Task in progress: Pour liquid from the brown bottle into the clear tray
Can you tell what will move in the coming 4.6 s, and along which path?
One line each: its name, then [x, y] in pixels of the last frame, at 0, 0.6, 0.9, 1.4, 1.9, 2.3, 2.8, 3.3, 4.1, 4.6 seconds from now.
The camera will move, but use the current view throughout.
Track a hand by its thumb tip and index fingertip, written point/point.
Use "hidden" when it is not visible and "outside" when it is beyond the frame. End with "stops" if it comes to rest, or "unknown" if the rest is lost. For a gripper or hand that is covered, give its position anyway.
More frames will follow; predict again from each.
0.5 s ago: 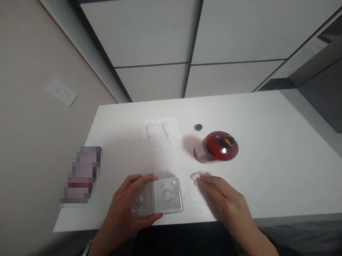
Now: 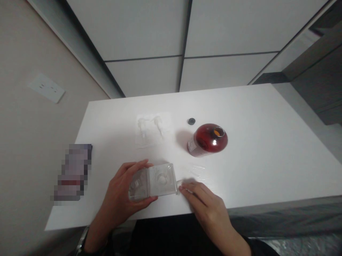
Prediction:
crumpled white tissue: [180, 186] [176, 166] [165, 167] [168, 169] [202, 177] [226, 174] hidden hidden hidden hidden
clear two-compartment tray: [152, 182] [158, 184] [160, 185] [164, 187] [164, 183] [161, 165] [148, 166] [144, 164] stops
left hand: [152, 189]/[147, 161] [156, 196]/[154, 163] [157, 200]/[155, 163] [163, 205]/[160, 161] [160, 196]/[161, 162] [160, 174]/[155, 144] [150, 175]/[143, 144] [146, 172]/[137, 141] stops
right hand: [192, 195]/[182, 188] [188, 177]/[175, 173] [179, 182]/[166, 177] [177, 178]/[172, 178] [213, 186]/[206, 183] [228, 177]/[221, 167] [185, 195]/[176, 182] [179, 213]/[171, 195] [225, 191]/[233, 166] [219, 184]/[224, 162]

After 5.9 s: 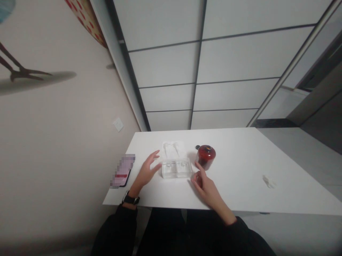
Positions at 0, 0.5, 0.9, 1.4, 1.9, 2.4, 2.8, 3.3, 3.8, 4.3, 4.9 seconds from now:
white pump head: [166, 147] [166, 146] [162, 144] [168, 162] [167, 161] [167, 163] stops
left hand: [162, 163]/[160, 151] [170, 145]/[167, 143] [164, 145]/[161, 140] [171, 164]/[168, 161] [170, 168]/[167, 154] [173, 170]/[171, 159] [173, 170]/[172, 160] [173, 171]/[172, 162] [171, 165]/[169, 162] stops
right hand: [193, 178]/[193, 163] [194, 177]/[194, 164] [195, 176]/[194, 164] [194, 177]/[193, 167] [194, 177]/[192, 170] stops

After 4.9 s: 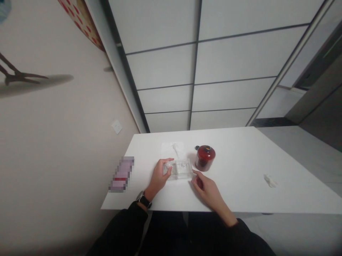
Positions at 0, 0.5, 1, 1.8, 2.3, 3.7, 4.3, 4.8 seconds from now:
white pump head: [175, 148] [175, 148] [175, 148] [182, 145] [183, 159] [185, 163] stops
left hand: [171, 167]/[170, 162] [159, 154]/[160, 149] [177, 145]/[175, 143] [181, 148]/[180, 140] [183, 165]/[185, 156] [182, 169]/[188, 143] [185, 168]/[192, 144] [183, 166]/[189, 146]
right hand: [192, 180]/[190, 172] [193, 180]/[190, 170] [194, 178]/[190, 171] [194, 178]/[190, 172] [192, 176]/[191, 164] [181, 173]/[186, 157] stops

